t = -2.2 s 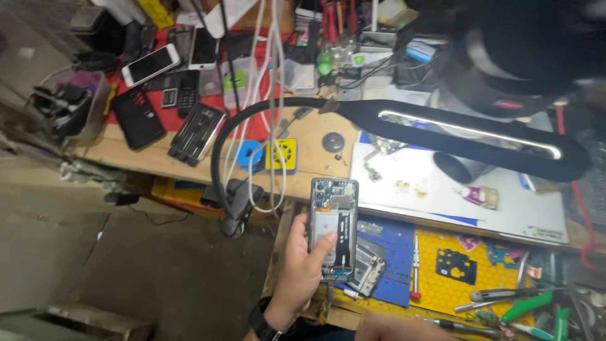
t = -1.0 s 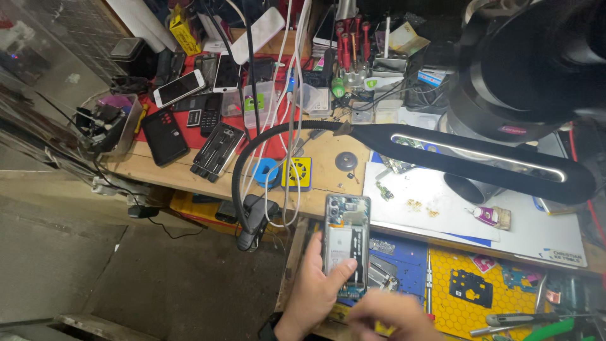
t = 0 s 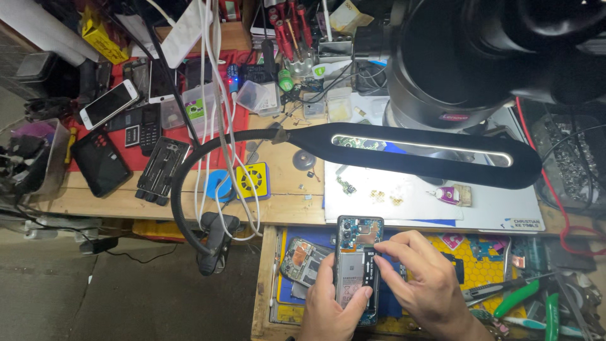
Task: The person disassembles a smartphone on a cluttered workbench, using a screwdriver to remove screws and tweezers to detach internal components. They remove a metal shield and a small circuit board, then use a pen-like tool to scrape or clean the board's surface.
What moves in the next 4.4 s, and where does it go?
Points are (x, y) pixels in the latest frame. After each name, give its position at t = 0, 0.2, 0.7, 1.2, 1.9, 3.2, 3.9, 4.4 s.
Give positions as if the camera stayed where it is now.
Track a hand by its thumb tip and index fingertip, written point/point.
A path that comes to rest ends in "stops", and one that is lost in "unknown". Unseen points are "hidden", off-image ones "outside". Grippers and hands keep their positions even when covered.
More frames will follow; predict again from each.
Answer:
opened smartphone with exposed battery: (358, 268) (360, 270) (354, 266) (344, 255) (342, 243) (382, 218) (399, 198) (402, 195)
left hand: (366, 290)/(347, 252) (368, 292)/(349, 256) (361, 288)/(345, 251) (346, 267)/(342, 241) (345, 249)/(339, 230) (354, 208)/(338, 181) (384, 212)/(387, 181) (395, 214)/(389, 181)
right hand: (379, 262)/(381, 245) (380, 264)/(382, 248) (374, 260)/(379, 245) (388, 287)/(381, 275) (390, 295)/(394, 269) (391, 258)/(417, 208) (406, 230)/(432, 182) (414, 231)/(434, 185)

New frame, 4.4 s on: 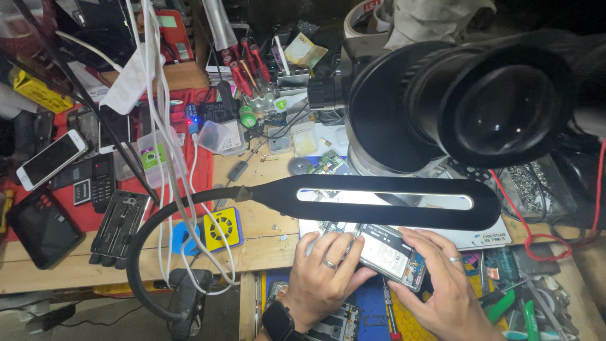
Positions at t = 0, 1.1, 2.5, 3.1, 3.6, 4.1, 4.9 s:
opened smartphone with exposed battery: (375, 250) (376, 254) (382, 267) (373, 258) (368, 256) (364, 253) (362, 252)
green-grip soldering iron: hidden hidden (523, 320) (434, 300) (426, 290) (416, 288) (390, 294)
left hand: (371, 272)/(361, 238) (371, 280)/(359, 250) (375, 296)/(361, 265) (369, 285)/(356, 260) (364, 282)/(352, 258) (360, 282)/(349, 258) (358, 280)/(347, 257)
right hand: (392, 286)/(405, 236) (447, 254)/(451, 235) (528, 317)/(520, 296) (395, 282)/(404, 266) (392, 276)/(396, 258) (383, 275)/(386, 257) (370, 285)/(370, 265)

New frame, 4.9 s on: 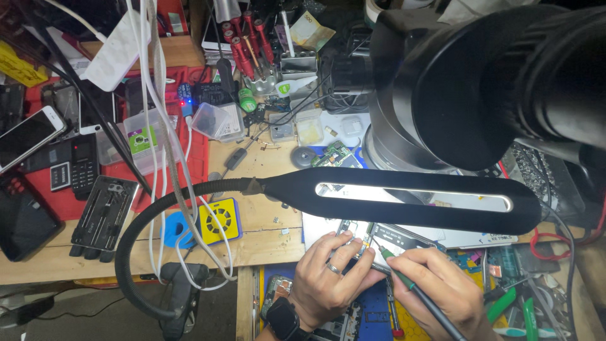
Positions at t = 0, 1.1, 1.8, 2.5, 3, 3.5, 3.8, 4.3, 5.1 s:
opened smartphone with exposed battery: (386, 247) (385, 248) (387, 249) (393, 254) (410, 257) (407, 250) stops
green-grip soldering iron: (417, 292) (416, 291) (418, 292) (491, 301) (537, 318) (538, 317) (533, 311) (557, 309) (583, 39)
left hand: (381, 276)/(371, 252) (381, 276)/(371, 252) (383, 276)/(372, 254) (384, 278)/(373, 264) (396, 279)/(392, 253) (397, 277)/(388, 253) (399, 274)/(392, 250) (435, 281)/(442, 253) (422, 283)/(434, 268)
right hand: (394, 282)/(395, 261) (392, 282)/(393, 261) (394, 281)/(395, 259) (452, 279)/(461, 263) (498, 299)/(508, 283) (497, 300)/(506, 280) (495, 294)/(498, 275) (522, 294)/(521, 274) (550, 31)/(558, 29)

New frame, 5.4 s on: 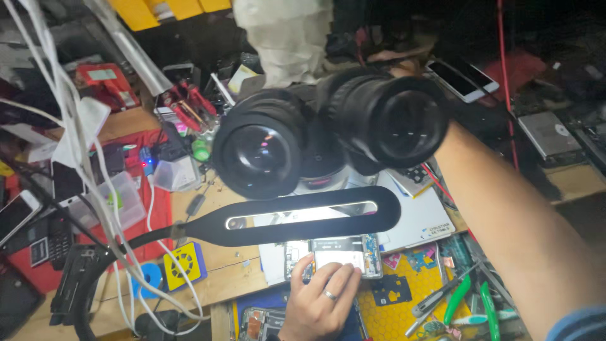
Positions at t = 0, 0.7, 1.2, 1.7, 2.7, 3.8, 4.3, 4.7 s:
opened smartphone with exposed battery: (333, 258) (330, 258) (327, 260) (334, 275) (303, 339) outside outside outside
silver phone mid-frame: (267, 326) (267, 326) (267, 326) (267, 326) (267, 326) (267, 326) outside outside
left hand: (350, 286)/(355, 271) (343, 294)/(350, 277) (321, 307)/(329, 295) outside/(301, 316) (306, 330)/(309, 316) outside outside outside
right hand: (363, 72)/(369, 64) (398, 262)/(387, 256) (377, 271)/(363, 267) (378, 299)/(366, 282) outside/(312, 339) (410, 313)/(405, 302) outside/(294, 335) outside/(282, 325)

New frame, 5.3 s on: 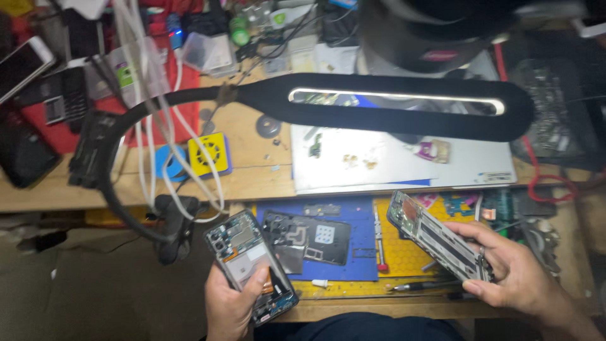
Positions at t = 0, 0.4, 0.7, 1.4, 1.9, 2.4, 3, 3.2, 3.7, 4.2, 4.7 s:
opened smartphone with exposed battery: (251, 268) (258, 261) (258, 259) (259, 263) (259, 262) (261, 263) (261, 264) (263, 265) (275, 263) (287, 260) (280, 256)
silver phone mid-frame: (440, 242) (530, 196) (532, 176) (480, 99) hidden hidden (480, 138) stops
silver screwdriver with red cap: (378, 239) (378, 239) (378, 239) (378, 239) (378, 239) (378, 239) (378, 239) (378, 239) (376, 231) (375, 228) (303, 233)
left hand: (264, 271)/(251, 247) (269, 269)/(261, 241) (270, 267)/(258, 242) (273, 269)/(258, 241) (272, 269)/(259, 240) (275, 267)/(261, 241) (274, 272)/(261, 243) (276, 271)/(263, 245) (287, 269)/(277, 244) (295, 259)/(290, 235) (288, 255)/(284, 232)
right hand: (460, 284)/(441, 224) (558, 220)/(509, 204) (543, 184)/(516, 173) (461, 123)/(498, 109) (523, 221)/(538, 205) (500, 254)/(505, 245) (469, 284)/(468, 273) (443, 291)/(443, 279) (395, 279)/(380, 256) (370, 238)/(373, 217) (300, 244)/(304, 215)

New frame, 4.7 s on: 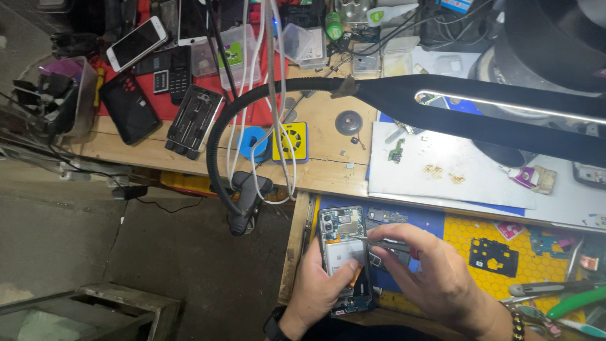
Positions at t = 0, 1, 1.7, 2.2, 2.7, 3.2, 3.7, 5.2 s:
opened smartphone with exposed battery: (346, 260) (349, 258) (349, 264) (347, 264) (348, 264) (350, 263) (350, 263) (365, 267)
silver screwdriver with red cap: (396, 246) (376, 243) hidden hidden hidden hidden (397, 228) (440, 248)
left hand: (355, 261)/(352, 236) (361, 261)/(354, 236) (361, 264)/(352, 238) (353, 260)/(346, 241) (355, 262)/(348, 243) (358, 264)/(352, 239) (358, 262)/(351, 236) (369, 259)/(373, 246)
right hand: (377, 253)/(391, 226) (362, 250)/(371, 229) (360, 249)/(368, 235) (353, 246)/(345, 232) (366, 252)/(344, 233) (371, 254)/(354, 233) (407, 247)/(402, 230) (446, 256)/(451, 243)

